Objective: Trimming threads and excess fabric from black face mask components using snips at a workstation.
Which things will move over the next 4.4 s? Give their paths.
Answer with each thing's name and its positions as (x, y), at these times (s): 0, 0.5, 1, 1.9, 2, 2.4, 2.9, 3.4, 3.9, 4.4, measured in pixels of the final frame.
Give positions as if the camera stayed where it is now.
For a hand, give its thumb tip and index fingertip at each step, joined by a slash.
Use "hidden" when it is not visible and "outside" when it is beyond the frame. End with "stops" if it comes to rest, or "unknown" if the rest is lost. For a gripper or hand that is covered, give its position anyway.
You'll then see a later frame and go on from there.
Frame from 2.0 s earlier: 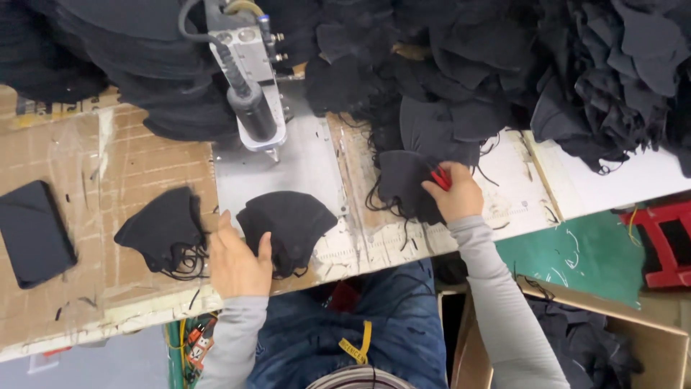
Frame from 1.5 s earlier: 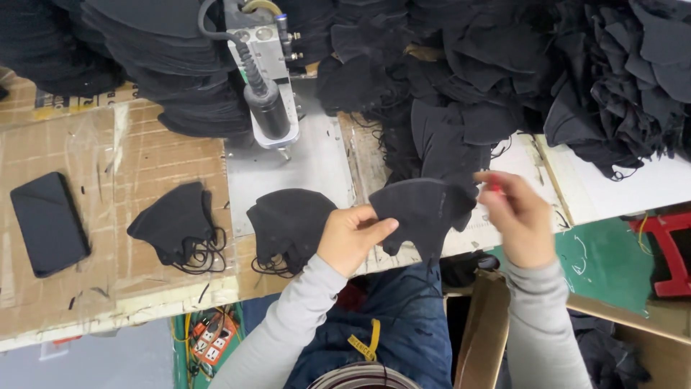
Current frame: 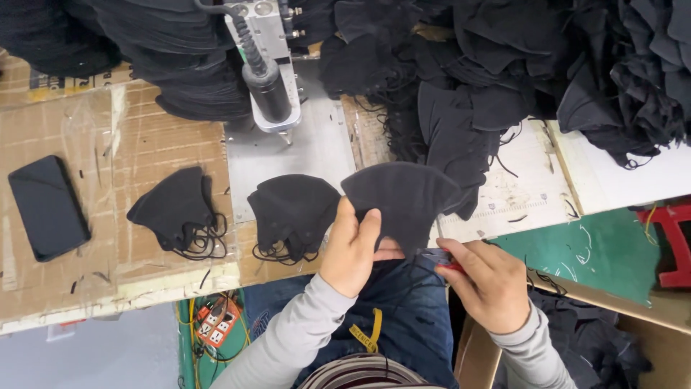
red thread snips: (449, 263) (422, 279) (497, 121) (509, 164) (505, 159) (449, 240) (433, 242) (476, 251) (453, 256) (454, 254)
black face mask: (399, 201) (386, 211) (295, 216) stops
black face mask: hidden hidden hidden (487, 200) (474, 201) (444, 180) (429, 183) (407, 199) stops
left hand: (376, 213)/(377, 199) (362, 222)/(366, 214) (282, 224)/(245, 201) (436, 198)/(433, 193) (441, 210)/(433, 211) (425, 204)/(414, 213) (415, 208)/(408, 216) (390, 207)/(393, 187) (382, 205)/(386, 192) (383, 208)/(390, 193)
right hand: (439, 270)/(443, 239) (425, 284)/(428, 258) (499, 127)/(502, 114) (488, 183)/(485, 168) (482, 172)/(475, 156) (445, 250)/(447, 221) (430, 253)/(434, 224) (469, 260)/(469, 231) (446, 268)/(450, 234) (449, 266)/(453, 234)

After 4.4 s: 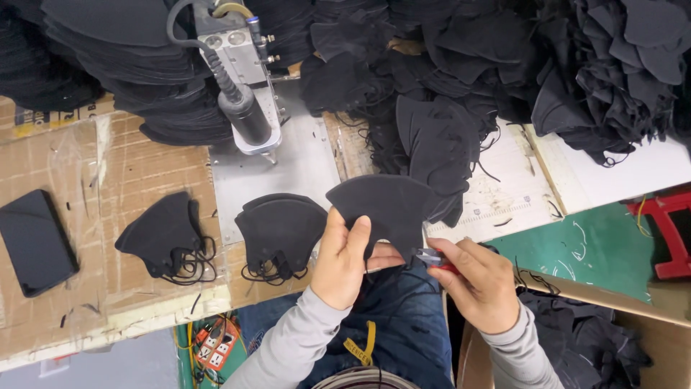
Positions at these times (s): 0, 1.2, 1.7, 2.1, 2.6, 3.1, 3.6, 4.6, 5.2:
red thread snips: (436, 259) (436, 207) (440, 213) (442, 209) (505, 194) (451, 246) (453, 252) (445, 197) (427, 201)
black face mask: (384, 210) (282, 229) stops
black face mask: hidden hidden hidden (447, 160) (441, 218) (398, 186) (361, 193) (159, 235) (164, 233)
left hand: (363, 219)/(370, 203) (272, 238)/(243, 227) (292, 234)/(275, 216) (310, 232)/(304, 220) (406, 219)/(400, 185) (375, 202)/(376, 187) (339, 209)/(336, 195) (141, 262)/(82, 267) (214, 232)/(199, 222)
right hand: (432, 271)/(434, 240) (424, 207)/(447, 189) (438, 214)/(448, 202) (444, 206)/(451, 196) (479, 197)/(473, 196) (433, 257)/(426, 253) (443, 263)/(436, 262) (430, 201)/(446, 189) (434, 210)/(441, 196)

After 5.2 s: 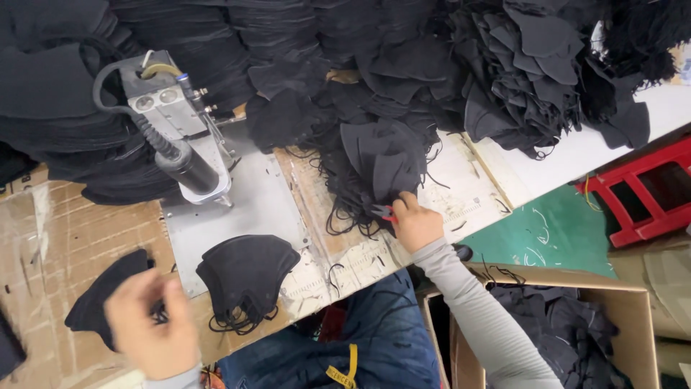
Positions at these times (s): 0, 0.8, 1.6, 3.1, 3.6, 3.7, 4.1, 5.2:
red thread snips: (387, 214) (435, 224) (446, 255) (394, 208) (484, 175) (489, 174) (476, 181) (417, 239)
black face mask: (397, 177) (377, 216) (361, 272) (133, 282) (127, 294) stops
black face mask: hidden hidden hidden (380, 159) (424, 151) (429, 159) (415, 185) (272, 249)
left hand: (173, 282)/(155, 276) (344, 224)/(344, 216) (274, 253)/(287, 263) (112, 305)/(79, 293) (165, 277)/(136, 264) (205, 255)/(184, 239) (346, 200)/(338, 178) (257, 263)/(250, 263)
right hand: (395, 221)/(399, 208) (424, 232)/(408, 228) (423, 268)/(424, 260) (382, 206)/(391, 189) (465, 169)/(464, 167) (470, 171)/(471, 169) (455, 184)/(455, 181) (397, 238)/(392, 230)

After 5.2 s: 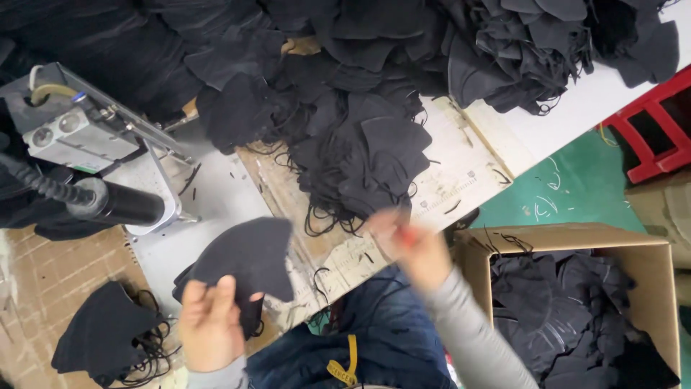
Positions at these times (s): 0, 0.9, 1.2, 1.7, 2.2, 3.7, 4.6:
red thread snips: (404, 233) (441, 201) (390, 216) (395, 253) (418, 273) (341, 254) (338, 243)
black face mask: (244, 259) (200, 291) stops
black face mask: hidden (364, 211) (335, 198) (318, 205) (259, 218) (255, 252) (266, 254)
left hand: (229, 279)/(221, 280) (361, 220)/(358, 205) (325, 216)/(330, 201) (280, 217)/(301, 213) (221, 228)/(243, 211) (225, 270)/(237, 257) (207, 283)/(217, 243)
right hand: (380, 235)/(375, 225) (403, 204)/(399, 196) (370, 228)/(369, 214) (385, 260)/(371, 264) (399, 285)/(391, 287) (328, 265)/(319, 274) (310, 256)/(314, 246)

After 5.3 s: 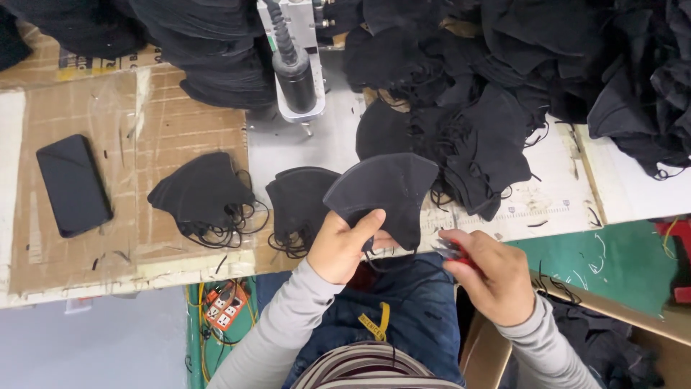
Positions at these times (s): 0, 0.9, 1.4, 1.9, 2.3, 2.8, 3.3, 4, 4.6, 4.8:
red thread snips: (456, 255) (444, 258) (448, 277) (415, 262) (418, 264) (401, 274) (385, 157) (517, 170) (522, 180) (471, 182)
black face mask: (384, 193) (389, 195) (405, 197) (421, 204) (408, 208) (396, 213) (315, 207) hidden hidden hidden
black face mask: (382, 131) (382, 131) (382, 131) (382, 131) (382, 131) (382, 131) (380, 134) (312, 207) (299, 198) (299, 198)
black face mask: hidden hidden hidden hidden hidden hidden hidden (480, 151) (452, 212) (430, 180)
left hand: (379, 214)/(389, 194) (383, 218)/(395, 202) (399, 225)/(402, 210) (415, 231)/(415, 216) (404, 233)/(403, 216) (394, 235)/(391, 218) (313, 223)/(282, 189) (302, 211)/(257, 167) (433, 204)/(430, 163) (419, 177)/(421, 172)
right hand: (450, 261)/(447, 232) (437, 270)/(440, 234) (438, 287)/(440, 252) (410, 274)/(416, 243) (414, 276)/(417, 244) (403, 281)/(404, 254) (402, 158)/(396, 142) (502, 172)/(532, 154) (494, 187)/(494, 178) (439, 197)/(447, 173)

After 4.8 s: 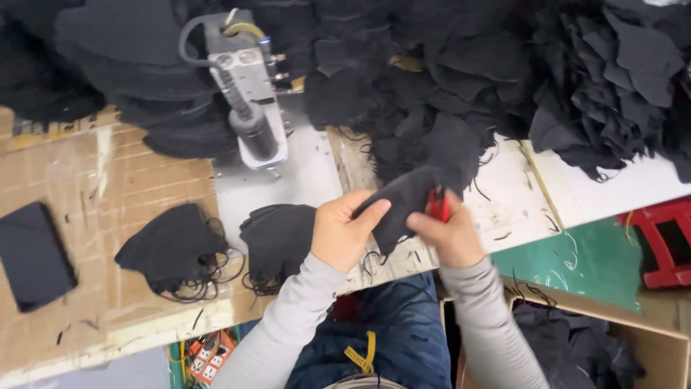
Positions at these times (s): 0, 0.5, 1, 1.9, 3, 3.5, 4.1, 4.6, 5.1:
red thread snips: (437, 205) (429, 240) (424, 247) (436, 336) (454, 217) (475, 193) (463, 192) (470, 180) (521, 188)
black face mask: (402, 203) (358, 183) (358, 189) (223, 209) (177, 244) stops
black face mask: hidden hidden hidden hidden (429, 199) (424, 203) (414, 207) (410, 201) (445, 193)
left hand: (387, 208)/(388, 202) (322, 187)/(325, 183) (321, 191)/(323, 187) (190, 214)/(181, 222) (429, 242)/(425, 220) (372, 193)/(374, 185) (387, 198)/(381, 197) (380, 199)/(376, 199) (397, 218)/(396, 221)
right hand: (409, 222)/(414, 199) (421, 247)/(415, 236) (413, 257)/(401, 251) (420, 334)/(413, 321) (445, 217)/(461, 206) (455, 196)/(463, 191) (446, 202)/(448, 201) (447, 192)/(448, 189) (476, 194)/(496, 201)

